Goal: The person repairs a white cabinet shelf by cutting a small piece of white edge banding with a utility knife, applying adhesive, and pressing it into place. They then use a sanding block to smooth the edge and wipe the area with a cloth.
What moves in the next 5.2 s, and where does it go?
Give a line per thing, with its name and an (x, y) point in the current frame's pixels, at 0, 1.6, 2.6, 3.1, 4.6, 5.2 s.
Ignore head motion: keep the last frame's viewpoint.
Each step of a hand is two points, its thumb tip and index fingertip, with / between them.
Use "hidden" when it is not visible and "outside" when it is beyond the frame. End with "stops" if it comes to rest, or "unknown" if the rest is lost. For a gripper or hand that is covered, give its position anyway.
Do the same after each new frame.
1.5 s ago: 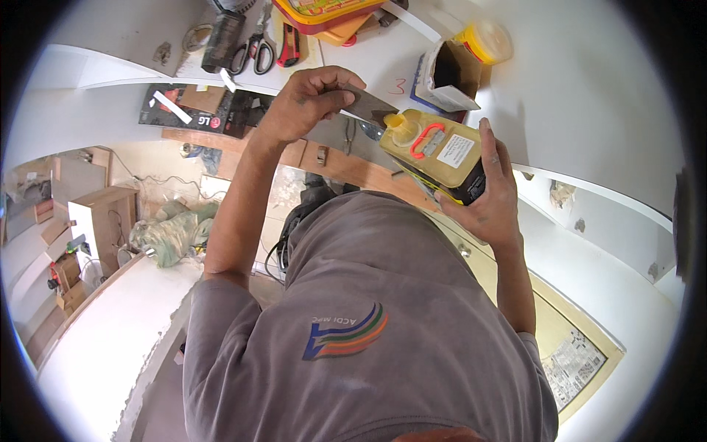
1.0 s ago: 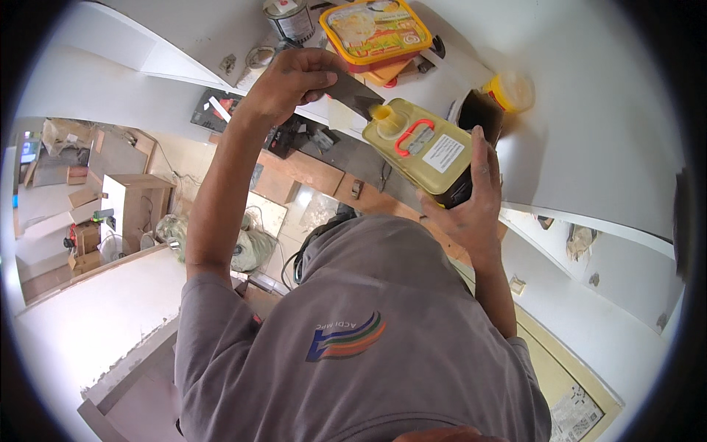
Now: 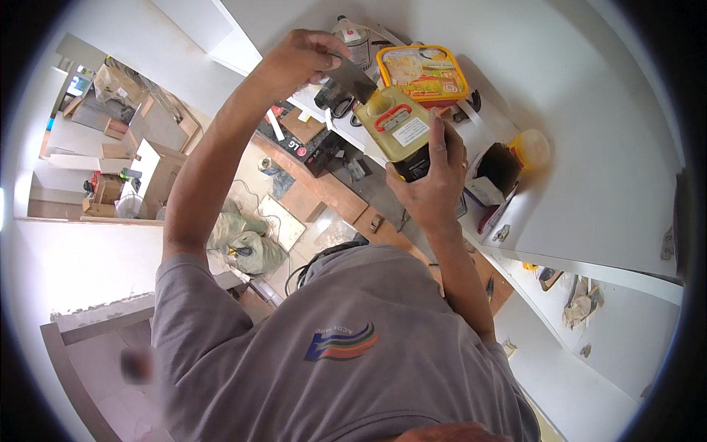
gold and black adhesive can: (400, 133) (542, 125) stops
small flat laminate glue spreader: (351, 77) (579, 197) (643, 257) (644, 236) (649, 266) (650, 245)
long white edge banding strip: hidden (642, 285) (618, 270) (609, 270) (614, 275) (613, 278)
left hand: (339, 65)/(347, 60) (554, 173)/(561, 150) (627, 240)/(641, 226) (621, 217)/(636, 203) (629, 240)/(643, 235) (631, 223)/(640, 210)

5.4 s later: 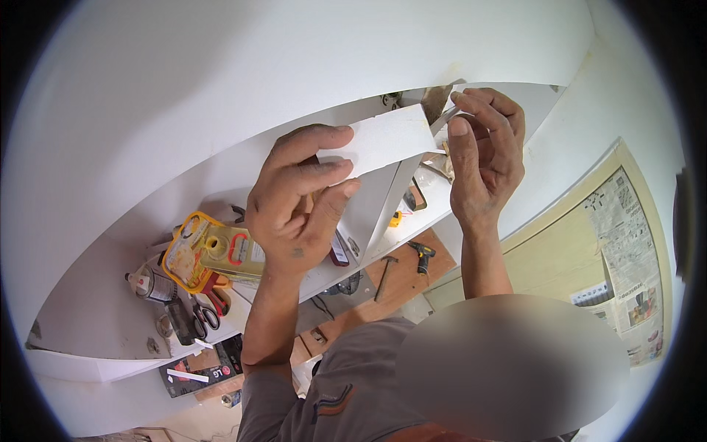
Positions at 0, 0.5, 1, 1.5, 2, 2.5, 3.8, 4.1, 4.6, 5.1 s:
small flat laminate glue spreader: (381, 139) (407, 133) (395, 131) (262, 218) (228, 230) (162, 286) hidden hidden hidden hidden
long white edge banding strip: (404, 179) (410, 170) (410, 165) (415, 160) (403, 156) (403, 156) (403, 156) (403, 156) (403, 156) (402, 148)
left hand: (351, 177)/(346, 164) (376, 166)/(378, 160) (374, 146)/(380, 143) (246, 224)/(236, 225) (212, 238)/(206, 233) (171, 295)/(157, 290) (196, 328)/(190, 326) (221, 281)/(216, 275) (400, 132)/(430, 112) (394, 110)/(417, 90)
right hand: (451, 122)/(456, 98) (450, 123)/(457, 99) (435, 122)/(451, 93) (426, 124)/(466, 81) (439, 135)/(456, 99) (416, 164)/(444, 116) (348, 217)/(393, 158) (381, 206)/(412, 146) (443, 176)/(470, 121) (442, 167)/(463, 104)

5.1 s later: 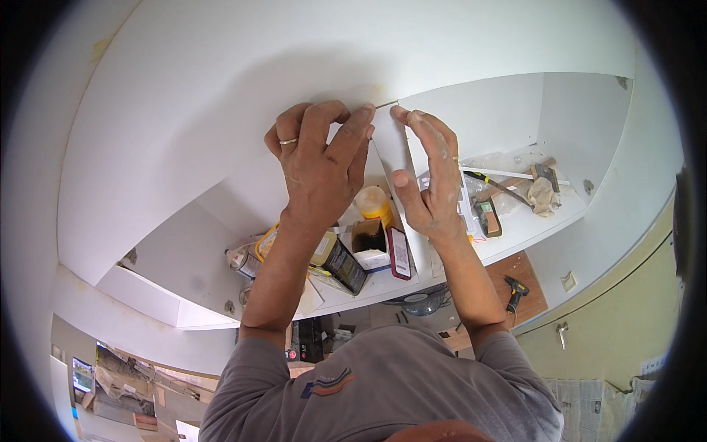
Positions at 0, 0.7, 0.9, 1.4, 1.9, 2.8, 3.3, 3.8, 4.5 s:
wood block wrapped in black sandpaper: (487, 218) (487, 218) (487, 218) (487, 218) (487, 218) (487, 218) (497, 209) (443, 284) (264, 169)
left hand: (363, 133)/(369, 114) (362, 132)/(367, 113) (350, 135)/(345, 119) (358, 238)/(358, 224) (373, 274)/(377, 266) (232, 391)/(195, 346) (351, 308)/(355, 258) (429, 312)/(437, 271) (243, 177)/(263, 151)
right hand: (390, 174)/(409, 115) (402, 169)/(421, 117) (425, 173)/(444, 135) (440, 224)/(453, 201) (431, 276)/(430, 264) (465, 256)/(477, 243) (491, 224)/(514, 204) (439, 309)/(447, 241) (366, 138)/(415, 107)

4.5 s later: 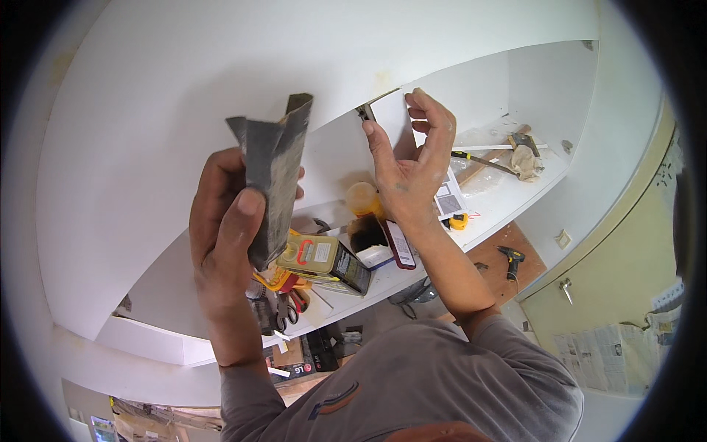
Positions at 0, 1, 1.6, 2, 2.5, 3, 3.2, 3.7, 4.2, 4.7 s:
wood block wrapped in black sandpaper: (273, 177) (388, 107) (417, 96) (417, 95) (215, 148) (430, 89) (385, 116) (415, 94) (385, 119) (389, 121)
left hand: (260, 187)/(267, 157) (395, 128)/(385, 98) (403, 122)/(402, 91) (403, 127)/(396, 98) (232, 172)/(199, 150) (419, 118)/(411, 91) (387, 136)/(377, 107) (401, 123)/(398, 91) (377, 145)/(373, 111) (387, 143)/(379, 110)
right hand: (368, 130)/(418, 92) (362, 135)/(419, 116) (362, 140)/(413, 120) (362, 137)/(415, 120) (366, 128)/(417, 111) (369, 138)/(411, 124) (367, 138)/(408, 128) (364, 139)/(406, 134) stops

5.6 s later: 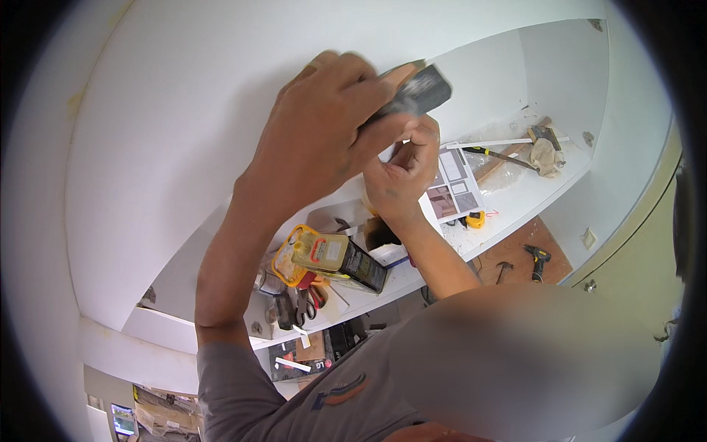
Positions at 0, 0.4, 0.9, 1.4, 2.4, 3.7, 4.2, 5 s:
wood block wrapped in black sandpaper: (405, 95) (418, 86) (309, 159) (225, 232) (299, 263) (401, 294) (320, 335) (337, 303)
left hand: (394, 127)/(390, 93) (397, 112)/(395, 84) (267, 22)/outside (216, 273)/(206, 229) (292, 275)/(292, 258) (404, 304)/(399, 282) (332, 337)/(320, 332) (347, 308)/(337, 294)
right hand: (354, 140)/(389, 132) (351, 143)/(388, 136) (350, 134)/(385, 130) (361, 124)/(396, 111) (376, 118)/(400, 99) (420, 199)/(439, 167) (426, 197)/(443, 166) (418, 227)/(450, 170)

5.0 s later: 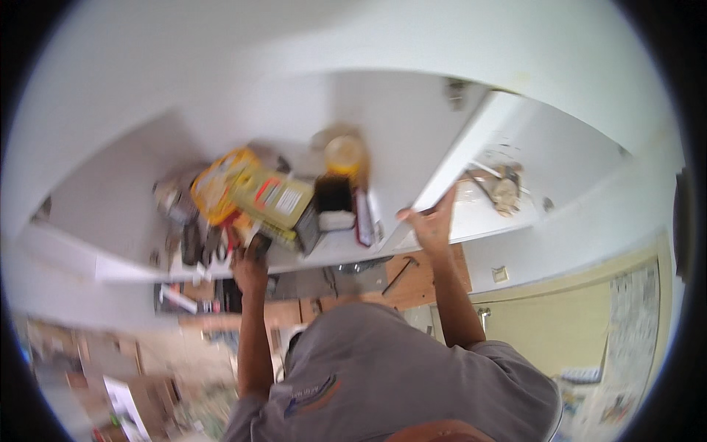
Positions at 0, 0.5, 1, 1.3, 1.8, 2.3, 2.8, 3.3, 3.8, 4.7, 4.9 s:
crumpled beige cloth: (505, 194) (505, 194) (505, 194) (505, 194) (505, 194) (522, 189) (505, 225) (487, 274) (468, 265) (474, 269) (474, 260)
left hand: (265, 257)/(260, 239) (265, 252)/(257, 242) (436, 227)/(446, 198) (459, 311)/(479, 264) (359, 296)/(365, 281) (330, 300)/(328, 290) (443, 281)/(448, 247) (463, 262)/(483, 266) (459, 259)/(470, 267) (470, 252)/(475, 266) (469, 259)/(475, 266)
right hand: (399, 212)/(449, 172) (464, 222)/(494, 181) (530, 257)/(481, 203) (470, 268)/(429, 241) (488, 202)/(504, 201) (518, 190)/(516, 192) (532, 227)/(519, 219) (458, 281)/(469, 261) (461, 278)/(462, 275) (467, 289)/(469, 277) (450, 287)/(455, 276)

